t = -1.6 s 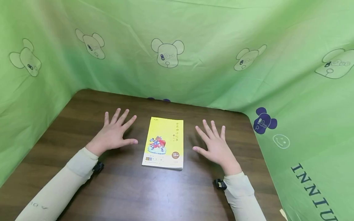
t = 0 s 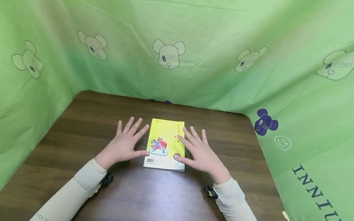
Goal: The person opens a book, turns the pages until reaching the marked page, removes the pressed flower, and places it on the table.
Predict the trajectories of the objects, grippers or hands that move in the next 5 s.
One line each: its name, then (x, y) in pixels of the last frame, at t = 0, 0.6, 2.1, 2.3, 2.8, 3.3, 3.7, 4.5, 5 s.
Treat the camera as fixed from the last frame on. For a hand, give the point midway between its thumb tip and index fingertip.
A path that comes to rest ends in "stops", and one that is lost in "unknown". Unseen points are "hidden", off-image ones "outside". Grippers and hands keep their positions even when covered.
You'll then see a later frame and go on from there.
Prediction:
yellow paperback book: (166, 144) (166, 144) (166, 144) (166, 144) (166, 144) (165, 143) (163, 143) (156, 142) (153, 141)
right hand: (187, 147) (182, 153) (185, 163) (186, 161) (187, 150) (188, 149) (185, 158) (186, 163) (187, 163)

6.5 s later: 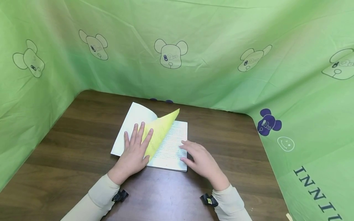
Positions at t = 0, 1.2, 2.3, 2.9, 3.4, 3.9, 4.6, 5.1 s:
left hand: (160, 144) (159, 150) (164, 156) (165, 156) (163, 144) (163, 149) (160, 145) (164, 147)
right hand: (190, 153) (187, 161) (193, 162) (194, 162) (192, 152) (186, 157) stops

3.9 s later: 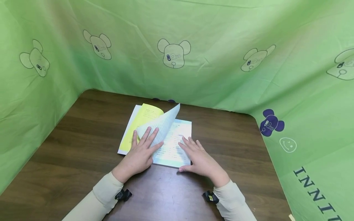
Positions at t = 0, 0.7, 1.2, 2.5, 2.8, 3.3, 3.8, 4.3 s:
left hand: (165, 148) (162, 144) (166, 146) (169, 154) (170, 150) (169, 139) (169, 143) (164, 149)
right hand: (188, 156) (187, 158) (189, 158) (194, 152) (195, 146) (195, 145) (187, 161) (186, 161)

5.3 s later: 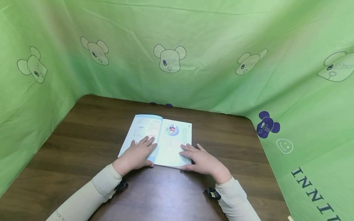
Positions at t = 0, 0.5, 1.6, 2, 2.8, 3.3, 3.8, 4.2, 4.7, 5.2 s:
left hand: (165, 154) (167, 154) (169, 150) (167, 142) (169, 149) (165, 151) (167, 152) (167, 152) (169, 153) (169, 154)
right hand: (190, 161) (194, 160) (193, 151) (193, 145) (190, 156) (188, 161) (189, 161) (192, 162) (195, 158) (195, 151)

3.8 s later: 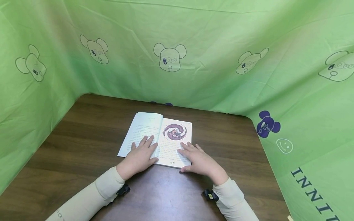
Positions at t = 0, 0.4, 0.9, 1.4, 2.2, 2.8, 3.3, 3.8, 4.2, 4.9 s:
left hand: (167, 151) (166, 151) (168, 152) (168, 154) (165, 140) (166, 142) (167, 151) stops
right hand: (188, 160) (192, 161) (194, 158) (195, 151) (193, 145) (189, 155) (188, 159) (188, 160) (188, 159) (196, 164)

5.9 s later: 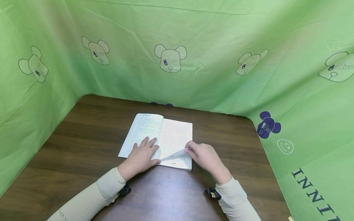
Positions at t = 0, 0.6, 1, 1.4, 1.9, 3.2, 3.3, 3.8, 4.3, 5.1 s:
left hand: (168, 155) (168, 143) (165, 141) (166, 143) (166, 150) (166, 151) (166, 151) (167, 152) (169, 155) (168, 150)
right hand: (195, 150) (198, 139) (197, 139) (194, 144) (189, 154) (190, 162) (191, 162) (196, 163) (195, 154) (195, 142)

